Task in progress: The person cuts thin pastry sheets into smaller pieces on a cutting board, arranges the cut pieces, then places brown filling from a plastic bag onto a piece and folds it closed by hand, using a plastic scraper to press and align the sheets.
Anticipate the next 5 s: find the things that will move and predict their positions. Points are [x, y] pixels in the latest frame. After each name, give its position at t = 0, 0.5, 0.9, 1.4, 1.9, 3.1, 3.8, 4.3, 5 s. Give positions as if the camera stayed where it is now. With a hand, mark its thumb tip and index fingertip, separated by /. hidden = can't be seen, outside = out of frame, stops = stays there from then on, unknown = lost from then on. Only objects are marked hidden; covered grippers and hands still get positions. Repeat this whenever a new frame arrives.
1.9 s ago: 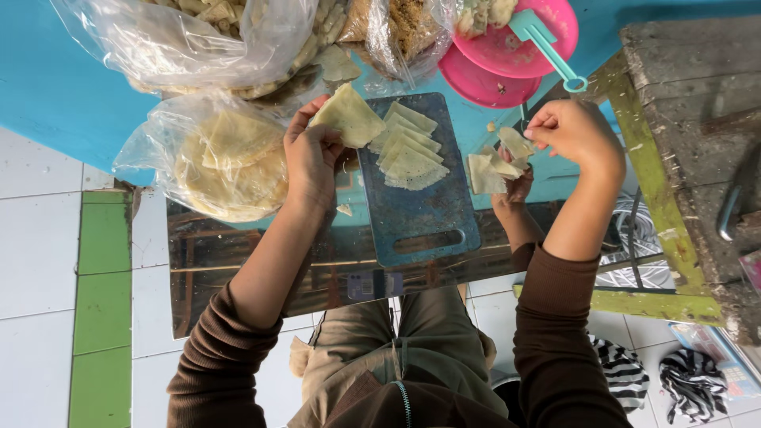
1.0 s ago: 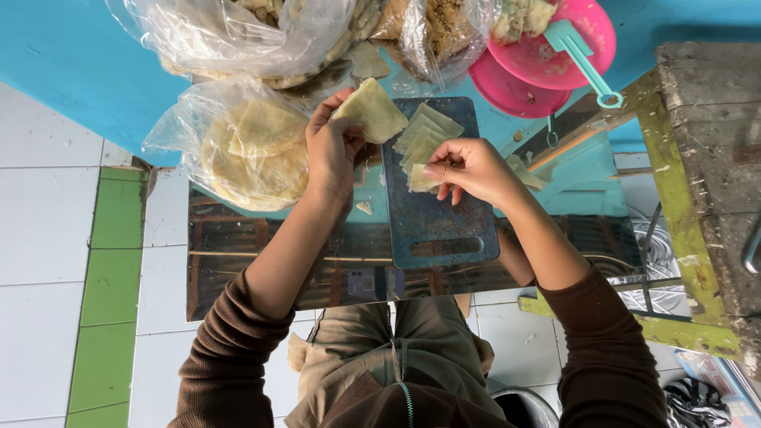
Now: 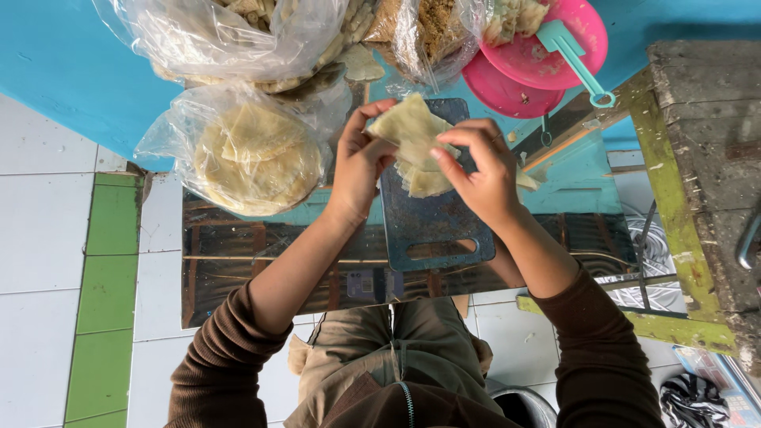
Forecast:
stack of cut pastry wedges: [410, 128] [416, 128] [391, 136] [357, 110] [367, 114] [414, 139] stops
thin pastry wedge: hidden hidden [460, 122] [425, 182] [430, 183] [464, 193] stops
torn pastry scrap: hidden hidden hidden hidden [507, 174] [533, 158] hidden hidden hidden
pale pastry scrap: [520, 186] [520, 186] [520, 186] [520, 186] [520, 186] [520, 186] [525, 161] [502, 159] [507, 156]
left hand: [389, 146]/[389, 107] [397, 155]/[411, 106] [360, 140]/[378, 107] [331, 125]/[336, 91] [343, 126]/[348, 95] [395, 147]/[400, 123] stops
right hand: [434, 148]/[446, 137] [433, 146]/[438, 137] [483, 111]/[476, 105] [435, 177]/[421, 166] [446, 198]/[427, 190] [541, 161]/[544, 157] [540, 163]/[544, 158] [517, 148]/[528, 143] [513, 181]/[509, 172]

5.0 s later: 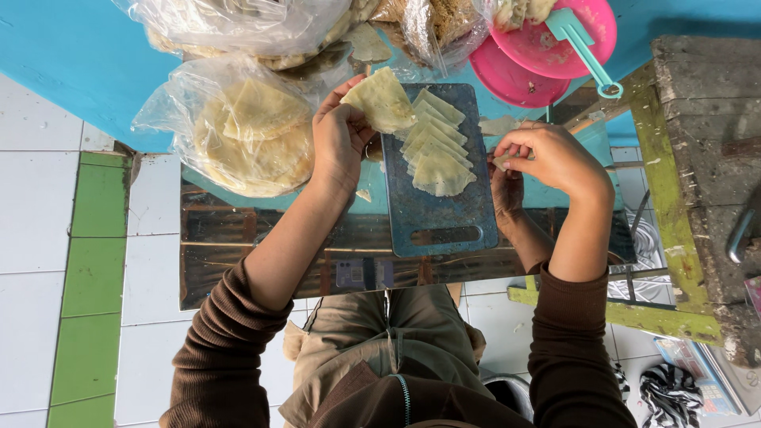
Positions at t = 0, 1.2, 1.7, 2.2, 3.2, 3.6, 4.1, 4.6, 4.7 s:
stack of cut pastry wedges: [382, 101] [387, 103] [396, 111] [386, 104] [458, 137] [456, 141] [428, 138] [421, 130] [422, 130]
thin pastry piece: [502, 160] [493, 144] [444, 185] [438, 180] [455, 188] stops
thin pastry wedge: hidden hidden hidden hidden hidden [466, 145] [485, 134] [456, 173] [455, 175]
left hand: [356, 111]/[363, 79] [364, 114]/[371, 81] [375, 120]/[382, 92] [362, 114]/[369, 81] [449, 151]/[460, 122] [451, 150]/[461, 126] [408, 130]/[422, 113] [400, 124]/[410, 108] [400, 124]/[410, 108]
right hand: [505, 166]/[500, 155] [506, 136]/[508, 130] [454, 175]/[455, 166] [453, 171]/[453, 147] [457, 164]/[470, 148] [476, 152]/[477, 149] [507, 118]/[496, 117] [475, 170]/[465, 159] [474, 173]/[464, 164]

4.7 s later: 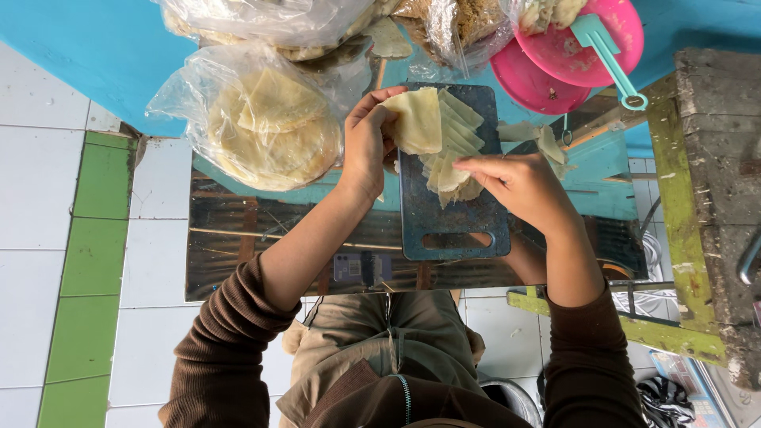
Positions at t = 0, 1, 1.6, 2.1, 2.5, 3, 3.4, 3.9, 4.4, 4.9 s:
stack of cut pastry wedges: [414, 119] [416, 120] [456, 145] [454, 147] [422, 117] [420, 116] [420, 115] [420, 117] [448, 127] [472, 140]
thin pastry wedge: [449, 175] [457, 193] [457, 193] [457, 193] [457, 193] hidden hidden hidden hidden hidden
thin pastry wedge: hidden hidden hidden [503, 134] [507, 137] [449, 189] [449, 195] [448, 197] [460, 200] [460, 200]
left hand: [389, 110]/[402, 92] [391, 111]/[404, 94] [452, 149]/[470, 124] [433, 138]/[454, 114] [398, 108]/[413, 94] [394, 106]/[407, 92] [393, 107]/[406, 93] [393, 107]/[406, 93] [424, 124]/[440, 99] [459, 157]/[470, 100]
right hand: [472, 174]/[461, 162] [489, 153]/[486, 136] [461, 165]/[481, 152] [534, 117]/[514, 117] [515, 133]/[515, 130] [457, 204]/[460, 197] [456, 216]/[457, 208] [454, 218]/[454, 209] [482, 151]/[486, 142] [482, 155]/[489, 146]

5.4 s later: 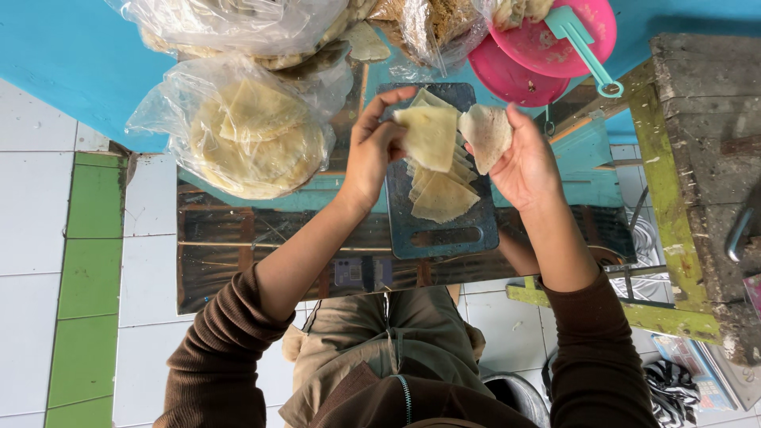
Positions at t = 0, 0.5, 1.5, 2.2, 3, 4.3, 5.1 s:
stack of cut pastry wedges: [429, 134] [376, 97] [348, 99] [328, 102] stops
teal plastic scraper: [580, 46] [580, 46] [580, 46] [581, 35] [580, 14] [553, 11] [564, 12]
thin pastry wedge: [486, 134] [430, 202] [430, 222] stops
left hand: [396, 129]/[410, 93] [343, 102]/[347, 72] [326, 95]/[338, 56] [393, 124]/[398, 101] [401, 126]/[408, 111] [405, 131]/[414, 117] [398, 122]/[408, 108]
right hand: [516, 108]/[487, 109] [448, 204]/[435, 191] [472, 128]/[467, 109] [571, 34]/[591, 34] [592, 28]/[596, 12] [564, 16]/[555, 14] [580, 18]/outside

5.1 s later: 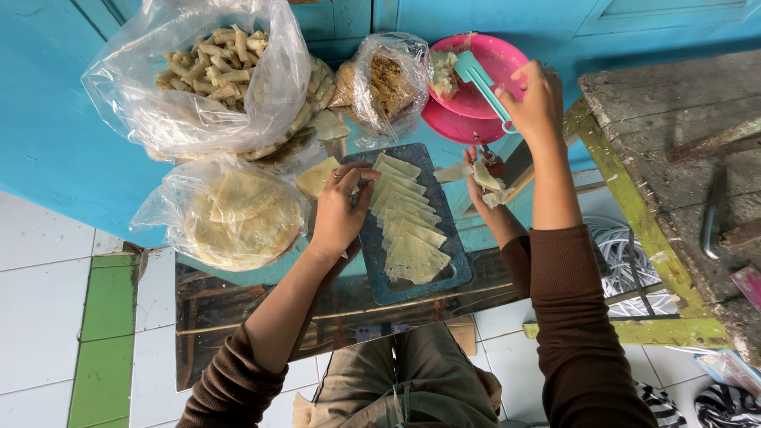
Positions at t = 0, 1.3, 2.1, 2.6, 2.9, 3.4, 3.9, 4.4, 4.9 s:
teal plastic scraper: [484, 87] [487, 82] [484, 86] [484, 86] [486, 88] [478, 81] [479, 75] [486, 66] [475, 73]
right hand: [494, 90]/[506, 72] [519, 120]/[506, 119] [591, 77]/[599, 83] [554, 63]/[562, 84] [493, 104]/[521, 82] [489, 88]/[487, 85] [492, 79]/[489, 77] [499, 80]/[497, 76] [487, 87]/[487, 77]

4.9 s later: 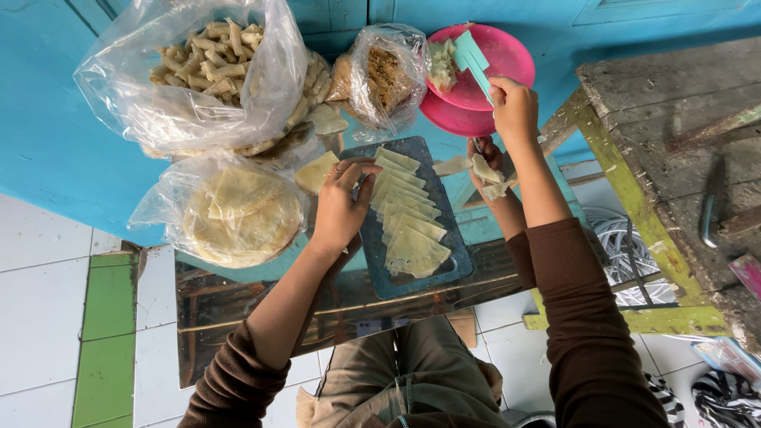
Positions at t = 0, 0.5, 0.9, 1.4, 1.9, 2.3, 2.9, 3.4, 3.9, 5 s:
teal plastic scraper: [478, 70] [470, 69] [479, 45] [496, 84] [443, 196] [440, 214] [444, 219] [446, 216] stops
left hand: [370, 179]/[376, 169] [368, 178]/[374, 169] [364, 177]/[371, 167] [379, 198]/[366, 156] [396, 258]/[382, 166] [402, 261]/[387, 171] [408, 263]/[396, 177] [411, 264]/[398, 180] [415, 263]/[402, 181] [418, 264]/[403, 181]
right hand: [489, 84]/[489, 74] [477, 74]/[476, 66] [497, 62]/[492, 57] [528, 86]/[516, 87] [481, 173]/[472, 174] [474, 188]/[464, 188] [478, 194]/[466, 193] [477, 188]/[463, 184] [482, 186]/[468, 182] [474, 191]/[461, 182]

